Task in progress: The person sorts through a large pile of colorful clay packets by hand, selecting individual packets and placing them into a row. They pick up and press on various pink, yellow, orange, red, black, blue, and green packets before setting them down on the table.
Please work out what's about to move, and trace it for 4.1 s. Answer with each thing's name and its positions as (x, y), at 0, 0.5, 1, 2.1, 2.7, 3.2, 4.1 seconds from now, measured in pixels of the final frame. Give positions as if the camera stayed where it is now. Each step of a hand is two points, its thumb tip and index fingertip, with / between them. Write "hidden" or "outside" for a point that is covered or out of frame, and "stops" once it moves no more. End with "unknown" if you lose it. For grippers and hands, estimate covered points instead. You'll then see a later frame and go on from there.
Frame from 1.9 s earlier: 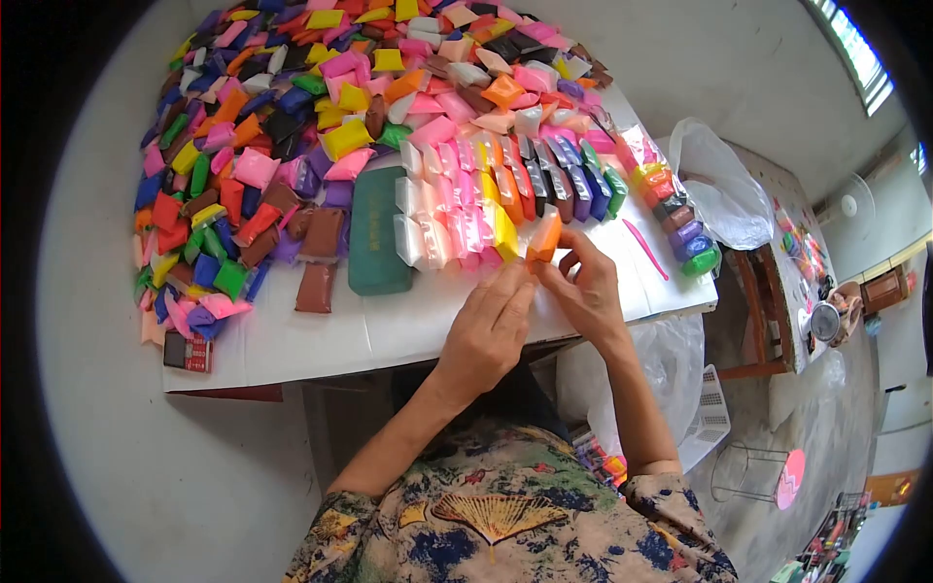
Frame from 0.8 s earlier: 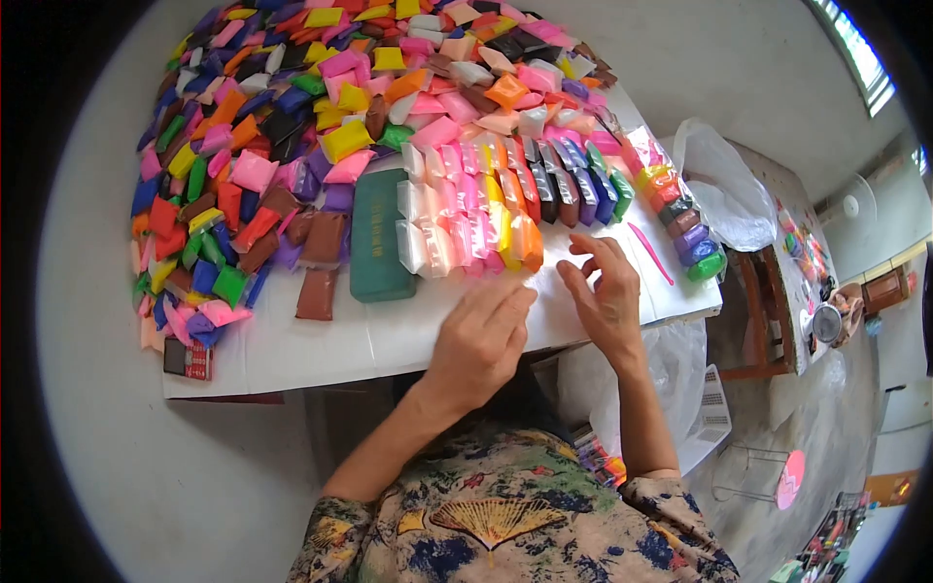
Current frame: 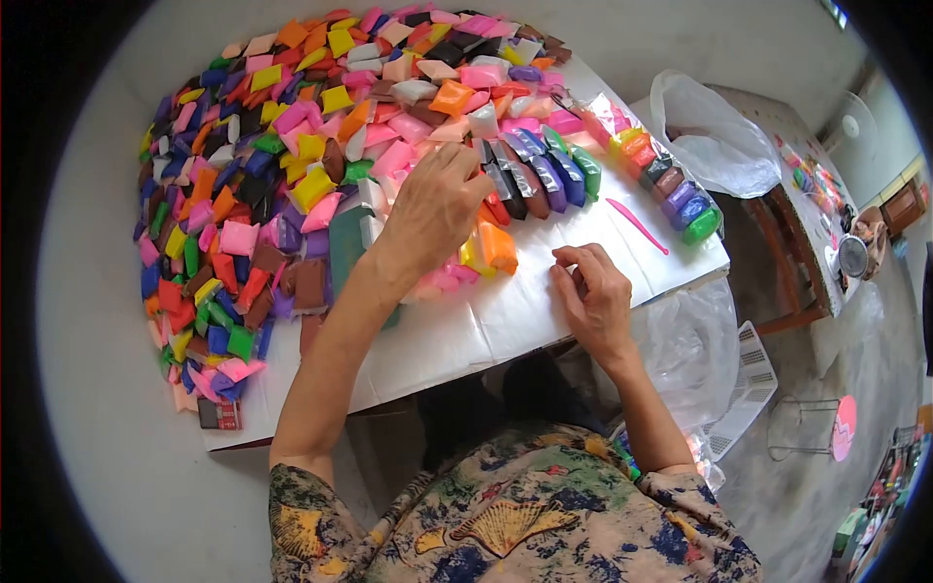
left hand: (476, 194)/(479, 188) (478, 199)/(486, 190) (473, 203)/(487, 192) (478, 196)/(483, 185) (479, 178)/(480, 167) (481, 188)/(482, 180) (470, 183)/(469, 174)
right hand: (556, 271)/(560, 256) (555, 271)/(559, 257) (550, 239)/(541, 218) (523, 202)/(518, 190) (521, 204)/(519, 192) stops

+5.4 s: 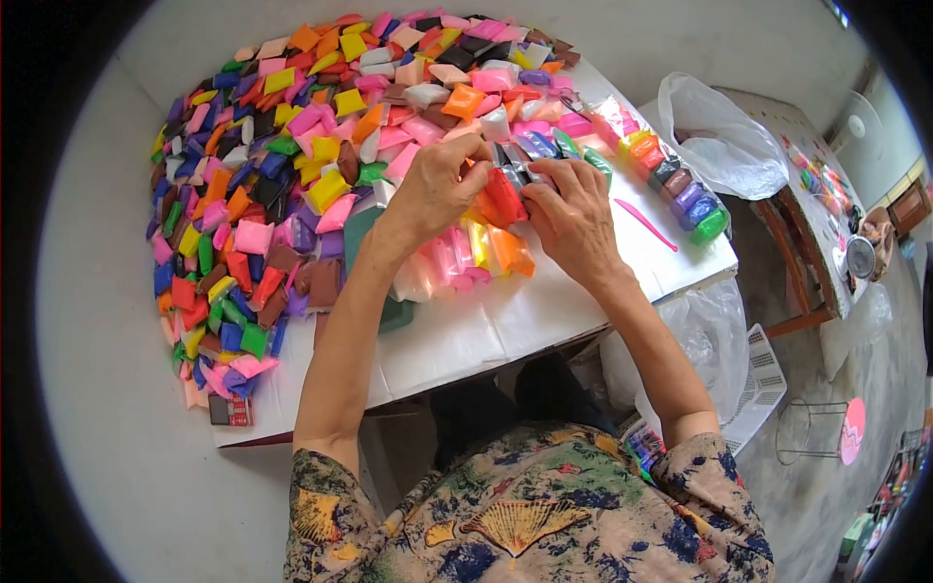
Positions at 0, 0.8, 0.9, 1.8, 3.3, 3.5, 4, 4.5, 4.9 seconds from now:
red clay packet: (267, 289) (267, 289) (267, 289) (267, 289) (267, 289) (267, 289) (267, 289) (261, 278) (467, 346)
red clay packet: (503, 197) (511, 215) (512, 214) (503, 198) stops
left hand: (489, 166)/(484, 164) (493, 209)/(494, 201) (496, 208)/(493, 199) (471, 362)/(469, 350) (468, 379)/(464, 370) (469, 386)/(463, 376) (272, 320)/(260, 307) (260, 288)/(251, 286) (441, 375)/(436, 341)
right hand: (529, 204)/(529, 194) (531, 205)/(527, 190) (530, 205)/(527, 193) (535, 259)/(523, 233) (510, 270)/(516, 234) (509, 283)/(518, 239) (541, 298)/(538, 265) (542, 294)/(536, 271) (564, 325)/(556, 292)

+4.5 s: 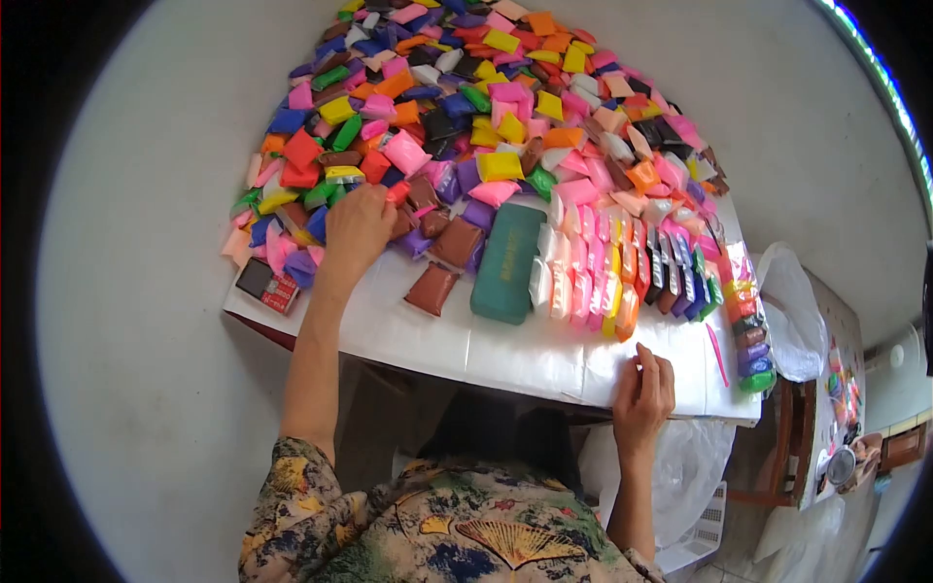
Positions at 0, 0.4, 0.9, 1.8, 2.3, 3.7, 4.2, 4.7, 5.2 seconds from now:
red clay packet: (394, 194) (589, 376) (667, 385) (667, 385) (668, 390) (660, 329) (642, 312) stops
left hand: (390, 202)/(379, 194) (552, 387)/(580, 359) (633, 388)/(657, 368) (629, 395)/(644, 383) (645, 407)/(650, 393) (613, 381)/(625, 367) (610, 386)/(624, 371) (607, 400)/(619, 385) (516, 350)/(525, 334)
right hand: (634, 366)/(643, 346) (642, 398)/(657, 371) (648, 401)/(674, 381) (646, 408)/(666, 377) (665, 419)/(681, 411) (656, 341)/(670, 335) (639, 336)/(653, 319) (640, 338)/(654, 322) (642, 345)/(658, 328)

